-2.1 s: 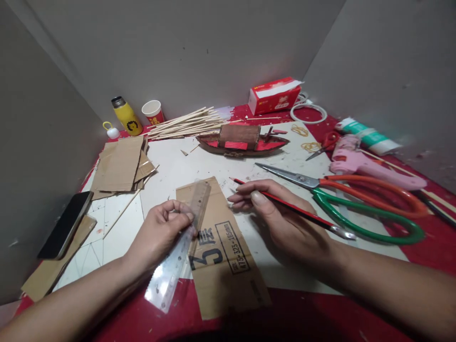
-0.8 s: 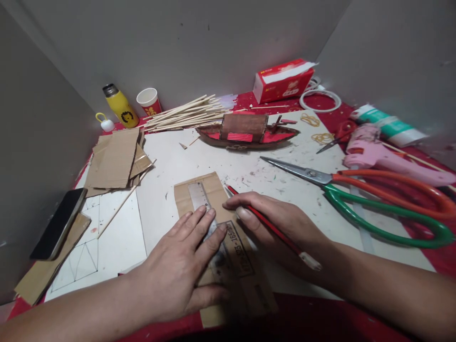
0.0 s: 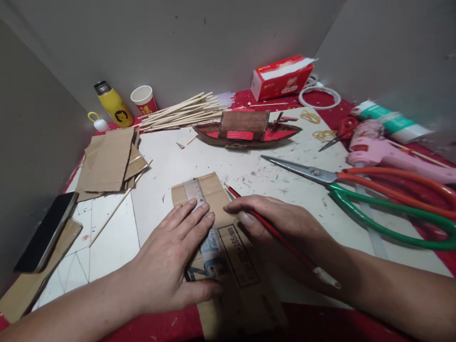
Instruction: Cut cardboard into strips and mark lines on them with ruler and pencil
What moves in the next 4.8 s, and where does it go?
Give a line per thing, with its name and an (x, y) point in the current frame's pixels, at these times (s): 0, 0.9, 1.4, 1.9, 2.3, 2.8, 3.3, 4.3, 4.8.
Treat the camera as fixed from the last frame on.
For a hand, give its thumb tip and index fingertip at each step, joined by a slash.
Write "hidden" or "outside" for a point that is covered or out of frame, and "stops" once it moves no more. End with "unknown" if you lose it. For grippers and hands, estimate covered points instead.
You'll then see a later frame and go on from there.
red and black pencil: (278, 235) (278, 234) (280, 231) (283, 229) (288, 226) (280, 179) (268, 180) (268, 186) (269, 191)
left hand: (217, 291)/(217, 215) (217, 285)/(205, 205) (203, 250)/(204, 206) (202, 249)/(198, 202) (203, 249)/(197, 202) stops
right hand: (240, 216)/(227, 215) (242, 212)/(226, 213) (241, 213)/(226, 213) (241, 211)/(229, 212) (241, 212)/(226, 207) (230, 191)/(234, 195) (224, 194)/(226, 196) (216, 202)/(221, 208) (217, 204)/(219, 212)

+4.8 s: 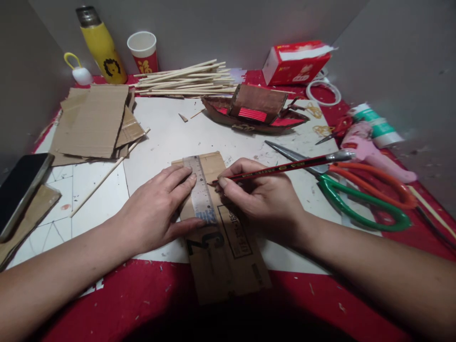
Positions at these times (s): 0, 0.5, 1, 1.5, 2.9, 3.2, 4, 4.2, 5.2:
clear plastic ruler: (203, 207) (203, 206) (203, 206) (203, 205) (186, 214) stops
red and black pencil: (281, 169) (283, 168) (285, 168) (285, 170) (305, 168) (305, 170) (304, 170) (306, 170) (269, 169)
left hand: (203, 221)/(197, 179) (204, 221)/(197, 179) (204, 219)/(198, 177) (202, 220)/(197, 178) (181, 223)/(183, 180) (187, 226)/(189, 178) (187, 226)/(188, 181) (183, 219)/(190, 181) (187, 218)/(185, 178)
right hand: (221, 180)/(222, 189) (223, 180)/(225, 189) (224, 180)/(226, 190) (224, 181)/(225, 190) (229, 176)/(231, 180) (230, 178)/(229, 184) (231, 177)/(227, 184) (228, 179)/(228, 184) (205, 187)/(211, 186)

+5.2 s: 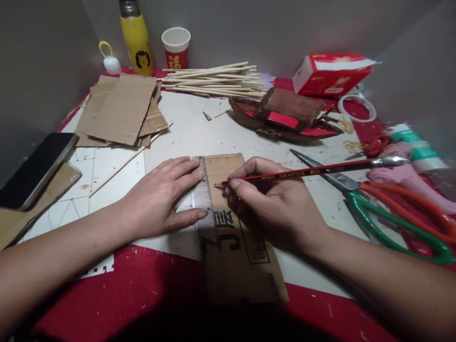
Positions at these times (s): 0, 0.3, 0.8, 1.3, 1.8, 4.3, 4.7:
clear plastic ruler: (204, 210) (204, 211) (203, 210) (203, 209) (204, 209) (204, 222) (201, 225)
red and black pencil: (308, 172) (304, 173) (293, 177) (294, 176) (294, 176) hidden (357, 245)
right hand: (229, 184)/(235, 183) (226, 184)/(232, 188) (222, 184)/(226, 191) stops

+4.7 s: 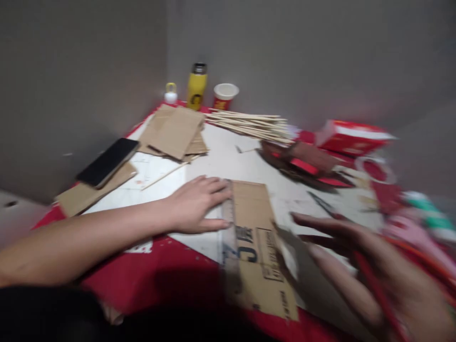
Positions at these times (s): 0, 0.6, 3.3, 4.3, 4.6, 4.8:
clear plastic ruler: (228, 233) (230, 225) (259, 223) stops
red and black pencil: (367, 271) (330, 275) (430, 252) (409, 214) (364, 212) (359, 210)
left hand: (230, 227)/(234, 195) (231, 222)/(236, 190) (255, 226)/(268, 193) (254, 229)/(268, 188) stops
right hand: (305, 246)/(298, 225) (285, 237)/(278, 222) (373, 212)/(319, 212) (310, 202)/(318, 212) (288, 203)/(293, 210) (284, 204)/(290, 210)

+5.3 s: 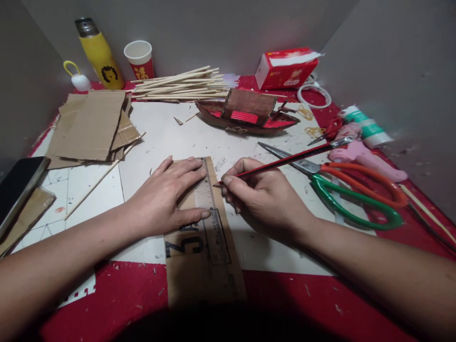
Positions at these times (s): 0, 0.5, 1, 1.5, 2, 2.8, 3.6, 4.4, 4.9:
clear plastic ruler: (207, 209) (207, 207) (208, 206) (208, 207) (208, 208) (207, 209) (205, 205) (197, 187) (227, 144)
red and black pencil: (284, 161) (282, 164) (286, 162) (289, 163) (290, 163) (341, 186) (245, 244) (259, 232) (332, 195)
right hand: (221, 179)/(228, 185) (219, 179)/(226, 186) (221, 181)/(230, 187) (223, 180)/(230, 187) (225, 181)/(231, 188) (253, 155)/(240, 160) (229, 231)/(219, 214) (244, 216)/(228, 205) (241, 179)/(235, 176)

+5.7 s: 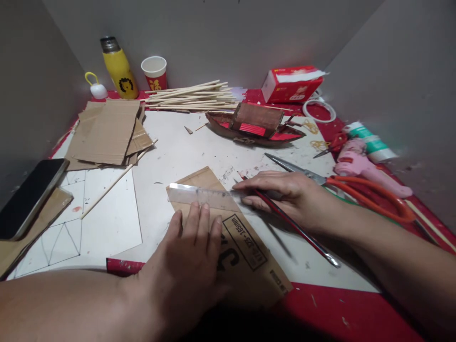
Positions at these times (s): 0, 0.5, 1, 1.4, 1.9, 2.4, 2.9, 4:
clear plastic ruler: (210, 198) (204, 220) (205, 221) (207, 217) (222, 219) stops
red and black pencil: (286, 219) (253, 191) (236, 189) (250, 198) (300, 240) (313, 249) (312, 248) (317, 248)
cardboard strip with black print: (227, 237) (223, 235) (226, 240) (225, 248) (226, 242) stops
left hand: (231, 281)/(217, 217) (231, 278)/(219, 221) (238, 302)/(225, 231) (235, 298)/(226, 227) (237, 306)/(229, 233) (247, 304)/(230, 236) (239, 307)/(231, 238) (240, 306)/(233, 239)
right hand: (243, 198)/(232, 195) (226, 184)/(211, 177) (213, 183)/(196, 177) (226, 189)/(209, 179) (270, 229)/(256, 204) (282, 229)/(263, 213) (284, 226)/(265, 210) (294, 220)/(266, 206)

